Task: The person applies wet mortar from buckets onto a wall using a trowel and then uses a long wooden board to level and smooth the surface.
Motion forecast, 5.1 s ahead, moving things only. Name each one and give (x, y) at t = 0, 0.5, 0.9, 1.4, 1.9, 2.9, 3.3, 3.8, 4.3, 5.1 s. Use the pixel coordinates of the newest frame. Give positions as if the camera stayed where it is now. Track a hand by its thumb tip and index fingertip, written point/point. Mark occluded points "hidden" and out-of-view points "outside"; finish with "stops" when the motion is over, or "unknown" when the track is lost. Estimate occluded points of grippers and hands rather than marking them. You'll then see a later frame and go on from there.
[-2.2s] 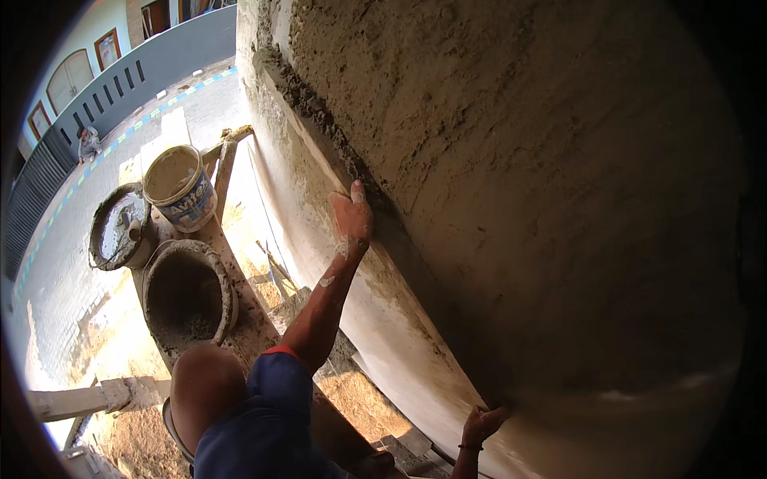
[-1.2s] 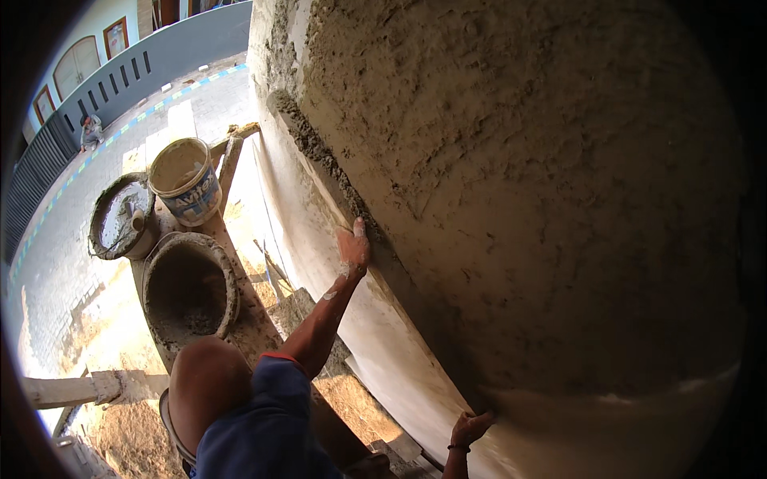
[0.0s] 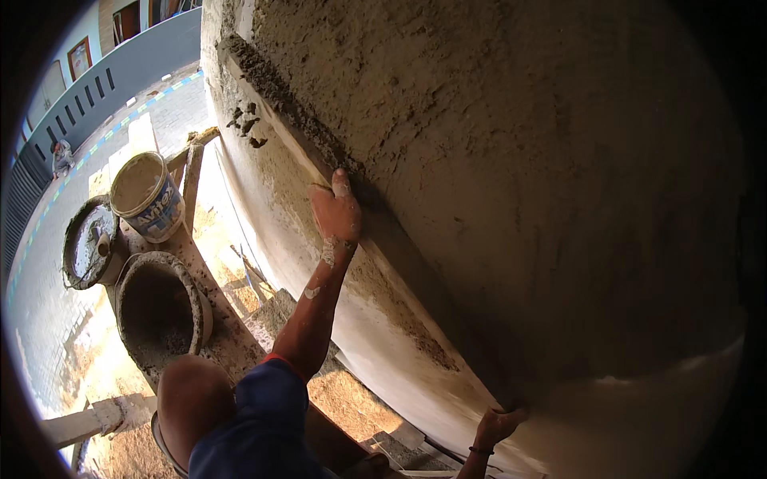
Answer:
long wooden screed board: (374, 232) (380, 261) (380, 212) (392, 210) (414, 204) (433, 341) (517, 426) hidden hidden hidden
left hand: (336, 169)/(324, 190) (374, 233)/(360, 244) (341, 137)/(330, 160) (364, 158)/(344, 179) (414, 191)/(377, 203) (482, 360)/(465, 358) (541, 456)/(526, 434) (134, 339)/(166, 332) (90, 401)/(116, 400) (395, 475)/(480, 432)
right hand: (498, 406)/(521, 400) (507, 429)/(529, 418) (514, 414)/(541, 404) (525, 422)/(551, 409) (549, 425)/(571, 417) outside/(655, 450) unknown

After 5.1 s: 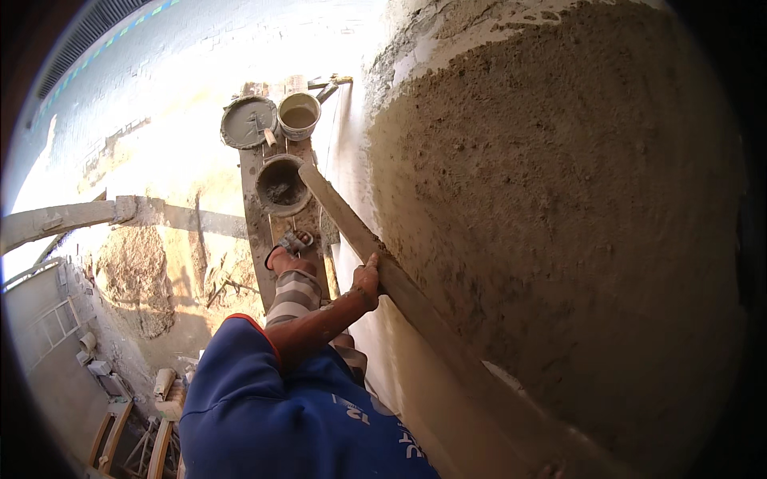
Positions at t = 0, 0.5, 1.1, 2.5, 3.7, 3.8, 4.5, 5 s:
long wooden screed board: (399, 287) (377, 253) (378, 233) (413, 192) (420, 197) (421, 207) (429, 207) (424, 222)
left hand: (374, 253)/(382, 263) (370, 237)/(365, 242) (374, 212)/(368, 216) (416, 176)/(405, 174) (424, 146)/(414, 141) (425, 172)/(413, 168) (434, 161)/(426, 157) (427, 199)/(417, 195)
right hand: (552, 466)/(555, 461) (419, 376)/(433, 374) (387, 326)/(399, 327) (402, 312)/(412, 315) (416, 319)/(428, 322) (415, 329)/(427, 333) (419, 327)/(433, 336) (417, 346)/(430, 350)

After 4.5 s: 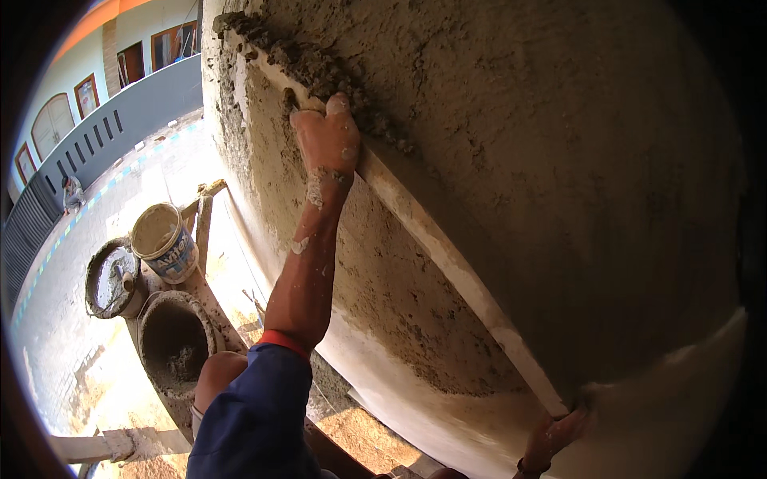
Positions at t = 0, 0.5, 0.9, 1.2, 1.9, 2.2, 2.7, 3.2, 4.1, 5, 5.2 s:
long wooden screed board: (401, 192) (419, 241) (430, 172) (448, 167) (480, 234) (456, 304) (435, 377) (468, 468) hidden hidden (617, 427)
left hand: (341, 100)/(329, 120) (385, 175)/(364, 194) (356, 72)/(329, 96) (352, 56)/(325, 75) (497, 222)/(444, 211) (476, 314)/(434, 295) (464, 390)/(452, 374) (484, 475)/(465, 470) (132, 350)/(178, 345) (341, 306)/(356, 339) (355, 268)/(350, 327)
right hand: (550, 416)/(582, 404) (559, 437)/(582, 423) (571, 411)/(608, 400) (580, 396)/(615, 386) (587, 445)/(612, 436) (594, 457)/(613, 450) (642, 470)/(665, 444) unknown

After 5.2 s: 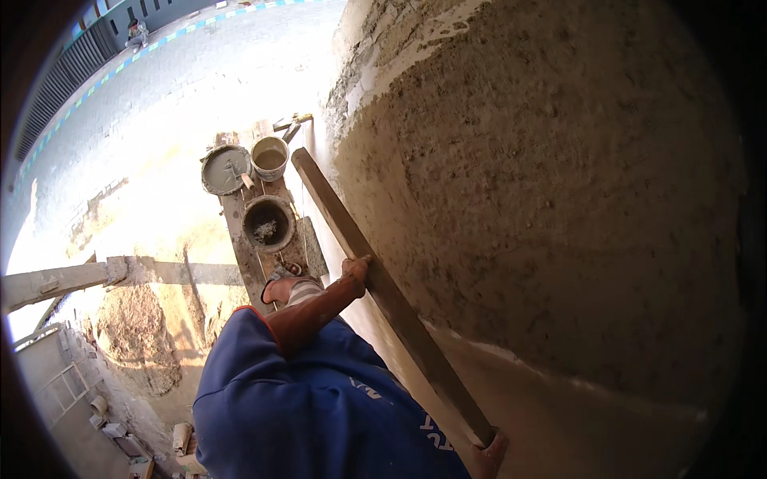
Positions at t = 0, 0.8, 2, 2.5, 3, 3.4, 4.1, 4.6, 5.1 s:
long wooden screed board: (383, 291) (357, 268) (363, 211) (359, 230) (368, 203) (369, 215) (371, 216) (380, 196) (389, 196)
left hand: (368, 254)/(362, 260) (350, 250)/(345, 254) (362, 197)/(354, 200) (361, 219)/(352, 220) (367, 196)/(357, 198) (369, 210)/(359, 211) (371, 212)/(361, 212) (381, 187)/(369, 185) (391, 191)/(378, 188)
right hand: (481, 443)/(495, 429) (417, 388)/(427, 380) (382, 319)/(392, 316) (383, 331)/(392, 327) (381, 316)/(389, 314) (383, 325)/(392, 322) (385, 327)/(394, 325) (387, 315)/(397, 313) (392, 320)/(402, 318)

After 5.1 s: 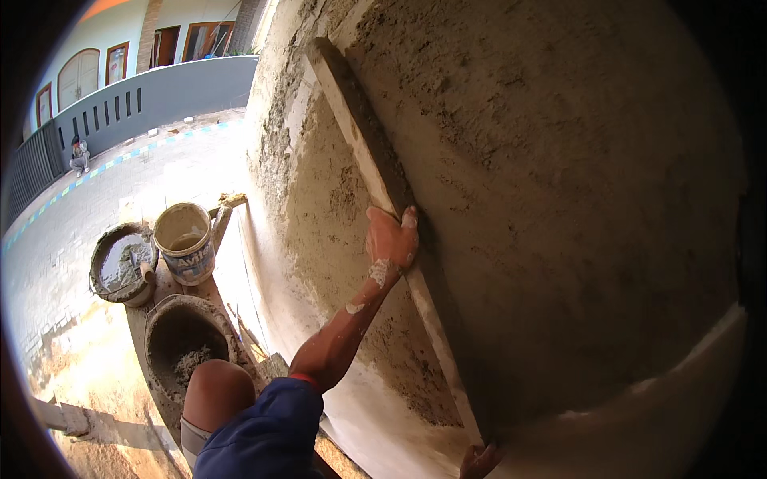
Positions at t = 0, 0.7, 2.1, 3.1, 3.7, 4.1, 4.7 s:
long wooden screed board: (407, 237) (437, 260) (586, 198) (637, 202) (545, 239) (455, 300) (425, 362)
left hand: (415, 212)/(389, 221) (448, 240)/(419, 241) (473, 10)/(483, 36) outside/(508, 12) (477, 110)/(452, 117) (424, 235)/(419, 244) (391, 320)/(381, 317)
right hand: (478, 449)/(495, 439) (512, 461)/(533, 453) (619, 399)/(645, 392) (659, 388)/(682, 380) (607, 434)/(627, 423) (549, 463)/(564, 451) outside/(640, 443)

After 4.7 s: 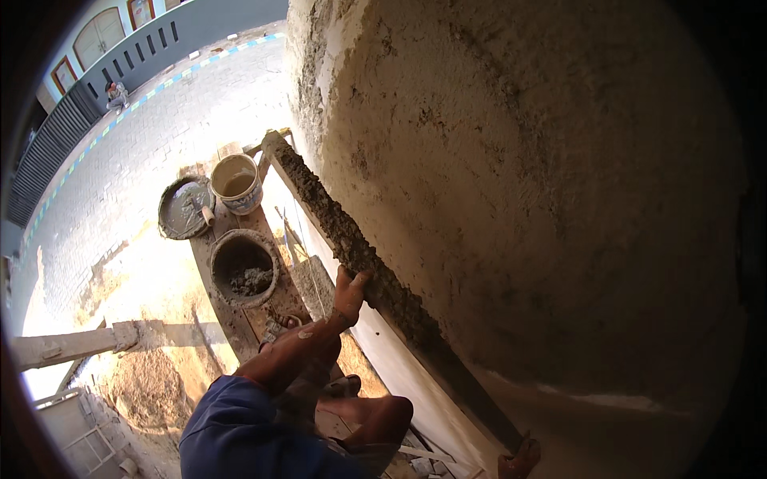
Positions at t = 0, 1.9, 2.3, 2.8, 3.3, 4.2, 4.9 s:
long wooden screed board: (386, 299) (342, 411) (411, 318) (455, 222) (469, 155) (553, 145) (534, 135)
left hand: (367, 269)/(364, 265) (295, 275)/(314, 281) (364, 235)/(344, 249) (415, 139)/(396, 153) (432, 52)/(425, 70) outside/(479, 15) outside/(471, 27)

